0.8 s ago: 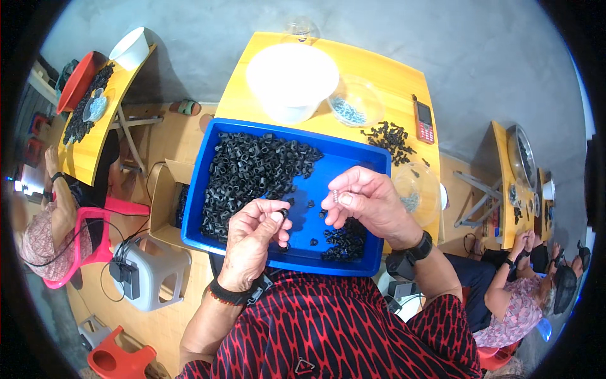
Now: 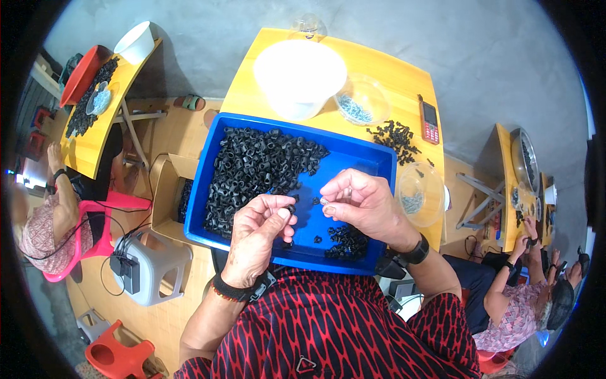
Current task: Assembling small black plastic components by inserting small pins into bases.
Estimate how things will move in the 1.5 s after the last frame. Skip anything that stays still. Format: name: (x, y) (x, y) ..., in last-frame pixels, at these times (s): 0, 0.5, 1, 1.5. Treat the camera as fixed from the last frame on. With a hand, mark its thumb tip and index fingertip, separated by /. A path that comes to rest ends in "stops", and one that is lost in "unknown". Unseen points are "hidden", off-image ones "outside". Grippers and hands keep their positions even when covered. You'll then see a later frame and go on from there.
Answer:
small metal pin: (325, 202) (320, 202) (315, 203) (304, 207)
right hand: (326, 208)/(324, 194) (330, 194)/(320, 186) (329, 199)/(318, 191) (314, 205)/(307, 198)

